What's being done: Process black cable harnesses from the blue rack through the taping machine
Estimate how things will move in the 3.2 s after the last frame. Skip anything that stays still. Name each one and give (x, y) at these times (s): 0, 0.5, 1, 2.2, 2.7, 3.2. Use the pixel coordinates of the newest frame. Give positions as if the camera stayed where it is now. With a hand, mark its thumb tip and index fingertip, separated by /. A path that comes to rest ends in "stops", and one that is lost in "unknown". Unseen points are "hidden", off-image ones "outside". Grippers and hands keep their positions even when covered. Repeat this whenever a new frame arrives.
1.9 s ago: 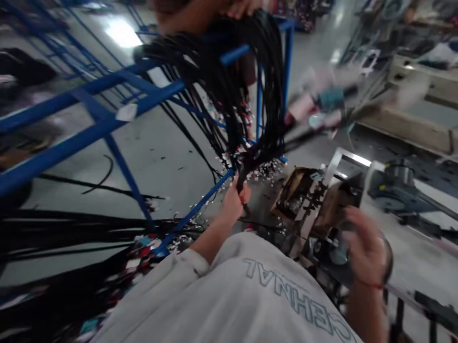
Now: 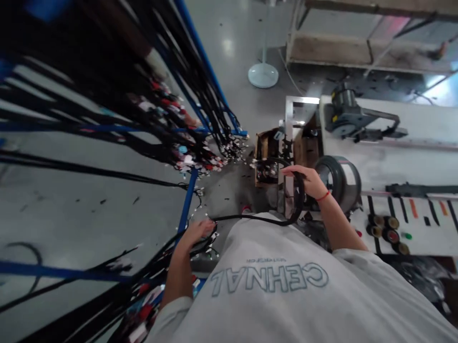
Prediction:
black cable harness with colored connectors: (261, 219) (281, 179) (352, 173) (325, 203) (271, 190) (300, 185)
left hand: (215, 211)/(213, 219) (289, 127)/(293, 137) (317, 178)/(309, 190) (297, 200)/(292, 205) (254, 178)/(243, 182) (299, 176)/(298, 178)
right hand: (290, 177)/(283, 173) (304, 208)/(296, 206) (369, 160)/(347, 161) (383, 192)/(365, 197) (304, 184)/(301, 187) (322, 181)/(321, 178)

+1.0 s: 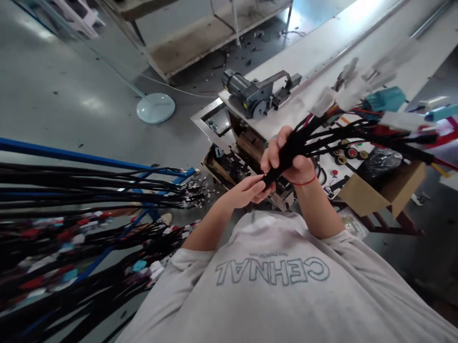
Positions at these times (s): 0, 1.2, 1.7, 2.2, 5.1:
black cable harness with colored connectors: (286, 157) (293, 183) (249, 211) (267, 178) (282, 149)
long gray sliding clamp carriage: (355, 101) (355, 101) (355, 101) (355, 101) (311, 138)
left hand: (267, 184)/(273, 191) (274, 199)/(275, 205) (226, 219)/(220, 230) (260, 173)/(262, 174) (277, 155)/(280, 155)
right hand: (286, 149)/(275, 150) (319, 142)/(313, 155) (268, 180)/(269, 183) (279, 160)/(277, 157) (316, 120)/(318, 130)

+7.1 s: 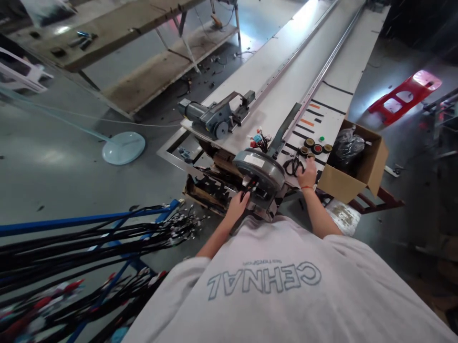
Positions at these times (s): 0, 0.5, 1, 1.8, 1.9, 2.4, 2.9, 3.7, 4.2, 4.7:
black cable harness with colored connectors: (248, 189) (248, 189) (245, 188) (241, 194) (242, 196) (247, 188) (247, 187) (242, 197) (238, 202) (247, 193)
left hand: (247, 195)/(247, 200) (245, 191)/(244, 205) (242, 191)/(243, 203) (233, 213)/(234, 215) (235, 209)/(236, 210) (242, 199)/(245, 202) (241, 203)/(242, 209) (211, 255)/(212, 257) (218, 237)/(220, 240) (230, 220)/(232, 224)
right hand: (300, 168)/(304, 161) (308, 166)/(319, 173) stops

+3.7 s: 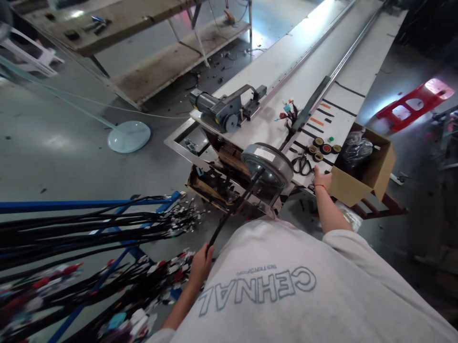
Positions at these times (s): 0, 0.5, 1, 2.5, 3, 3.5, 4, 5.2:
black cable harness with colored connectors: (247, 192) (244, 197) (254, 188) (289, 144) (297, 133) (301, 127) (293, 131) (291, 140)
black-handled scissors: (301, 162) (301, 162) (301, 162) (301, 162) (301, 162) (301, 162) (296, 170) (298, 174)
left hand: (213, 248)/(214, 250) (222, 230)/(223, 234) (235, 213)/(236, 218) (245, 197)/(249, 201) (249, 181)/(252, 184) (263, 177)/(261, 182) (249, 169)/(243, 169) (258, 177)/(264, 181)
right hand: (315, 166)/(326, 173) (315, 166)/(326, 173) (315, 167)/(325, 173) (308, 158)/(313, 157) (262, 142)/(265, 156) (264, 138)/(262, 153) (295, 176)/(297, 170) (301, 169)/(303, 168)

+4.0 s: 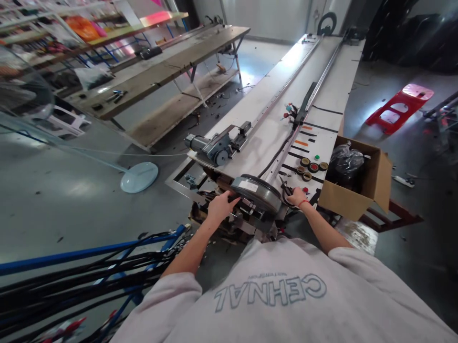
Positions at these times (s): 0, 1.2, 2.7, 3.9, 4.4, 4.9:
black cable harness with colored connectors: (276, 157) (275, 166) (279, 163) (267, 168) (268, 161) (272, 165)
left hand: (239, 199)/(234, 198) (248, 205)/(255, 208) (244, 232)/(246, 239) (237, 215)/(244, 218) (246, 218)/(247, 216) (244, 226)/(246, 232)
right hand: (287, 198)/(289, 191) (292, 189)/(295, 187) (306, 161)/(314, 158) (251, 211)/(251, 207) (238, 207)/(233, 196) (306, 184)/(322, 187)

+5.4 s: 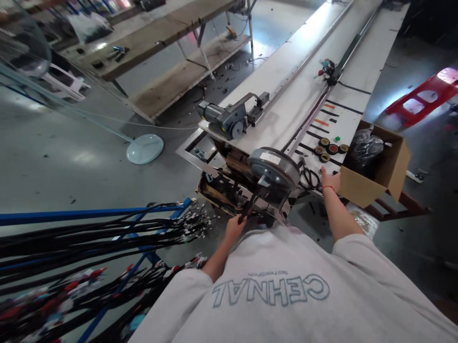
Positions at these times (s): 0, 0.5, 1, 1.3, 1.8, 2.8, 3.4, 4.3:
black cable harness with colored connectors: (292, 140) (293, 140) (295, 140) (295, 140) (296, 138) (296, 134) (297, 134) (305, 121)
left hand: (246, 217)/(245, 220) (245, 221)/(245, 224) (256, 202)/(257, 209) (254, 200)/(254, 211) (244, 225)/(239, 233) (254, 201)/(255, 205) (251, 211)/(250, 213) (255, 203)/(257, 202)

